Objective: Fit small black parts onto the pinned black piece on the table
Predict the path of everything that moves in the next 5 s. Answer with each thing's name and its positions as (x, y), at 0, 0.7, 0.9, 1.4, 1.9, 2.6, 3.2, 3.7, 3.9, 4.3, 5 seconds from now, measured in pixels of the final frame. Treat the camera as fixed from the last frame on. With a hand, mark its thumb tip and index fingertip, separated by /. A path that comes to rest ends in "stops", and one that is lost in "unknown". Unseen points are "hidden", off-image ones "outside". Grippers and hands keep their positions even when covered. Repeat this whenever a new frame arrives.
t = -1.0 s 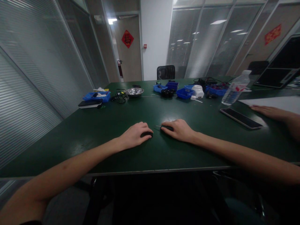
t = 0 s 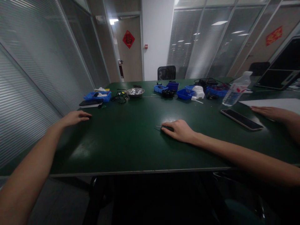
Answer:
left hand: (90, 119)/(90, 116) (89, 116)/(89, 115) (89, 118)/(88, 117) (86, 114)/(83, 113) (85, 113)/(82, 112) (89, 114)/(88, 114) (92, 118)/(91, 117) stops

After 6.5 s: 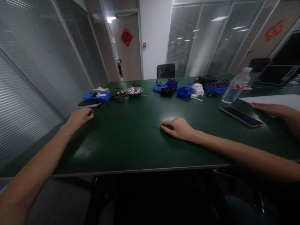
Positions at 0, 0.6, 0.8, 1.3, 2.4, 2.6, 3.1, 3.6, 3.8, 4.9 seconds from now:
small black part with green tip: (90, 114) (89, 114) (89, 114) (89, 115) (90, 115) (90, 114) (90, 114) (91, 114) (100, 113) (149, 128)
left hand: (93, 115)/(92, 114) (91, 114)/(88, 113) (91, 114)/(89, 114) (90, 114)/(88, 114) (90, 114)/(88, 114) (90, 114)/(87, 114) (92, 115)/(89, 114) (93, 116)/(90, 114) (103, 116)/(101, 114) (152, 132)/(151, 129)

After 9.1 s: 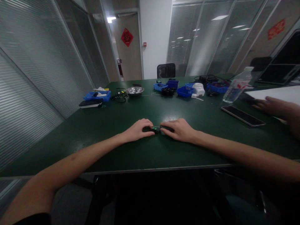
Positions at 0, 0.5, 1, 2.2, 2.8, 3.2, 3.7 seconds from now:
left hand: (154, 134)/(154, 132) (153, 133)/(154, 124) (148, 129)/(149, 126) (150, 130)/(149, 128) (152, 131)/(154, 128) (152, 128)/(154, 126) (152, 131)/(156, 129)

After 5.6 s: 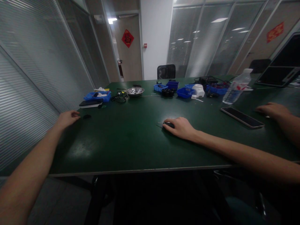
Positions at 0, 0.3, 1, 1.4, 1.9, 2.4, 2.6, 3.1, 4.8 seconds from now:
left hand: (79, 117)/(78, 115) (79, 117)/(76, 119) (80, 114)/(79, 114) (80, 114)/(79, 113) (80, 114)/(79, 113) (83, 113)/(81, 113) (86, 113)/(84, 113) (87, 114)/(85, 114) (88, 114)/(87, 114)

